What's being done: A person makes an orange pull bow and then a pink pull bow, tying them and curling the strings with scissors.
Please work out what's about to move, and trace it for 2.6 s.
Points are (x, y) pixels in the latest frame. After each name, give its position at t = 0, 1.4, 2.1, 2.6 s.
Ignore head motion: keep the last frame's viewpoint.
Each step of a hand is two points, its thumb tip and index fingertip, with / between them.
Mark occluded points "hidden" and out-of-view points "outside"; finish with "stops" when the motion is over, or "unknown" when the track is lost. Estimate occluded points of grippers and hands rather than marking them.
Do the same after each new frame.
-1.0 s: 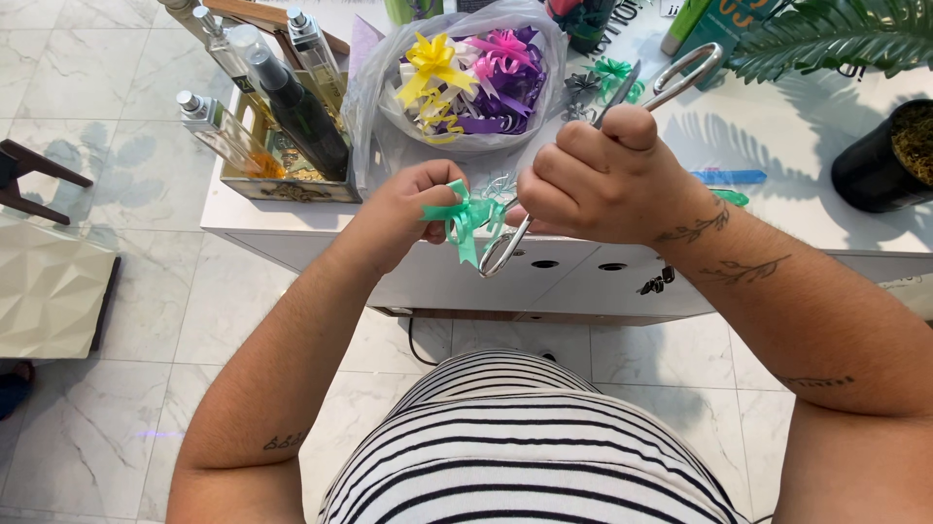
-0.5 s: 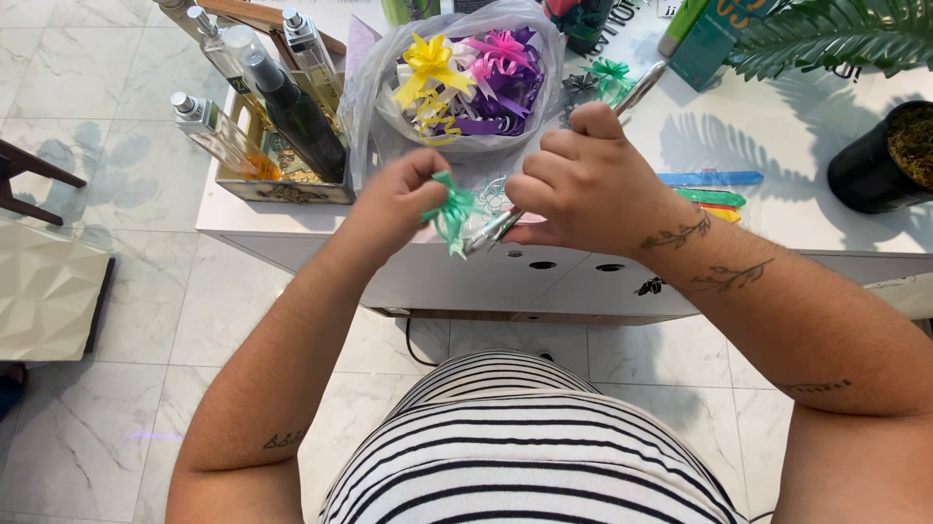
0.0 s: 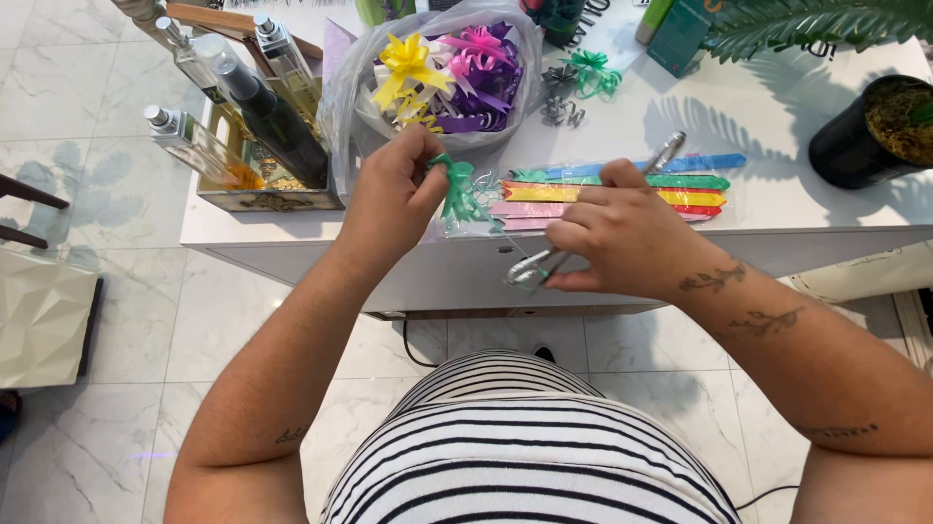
green pull bow: (456, 191) (539, 156) (633, 152) (627, 142)
metal scissors: (598, 211) (685, 117) (764, 127) (764, 127)
left hand: (435, 171)/(440, 167) (542, 127)/(530, 129) (660, 118)/(653, 132) (628, 166)/(616, 155)
right hand: (543, 279)/(569, 240) (682, 145)/(686, 109) (642, 148)/(635, 114) (643, 125)/(647, 115)

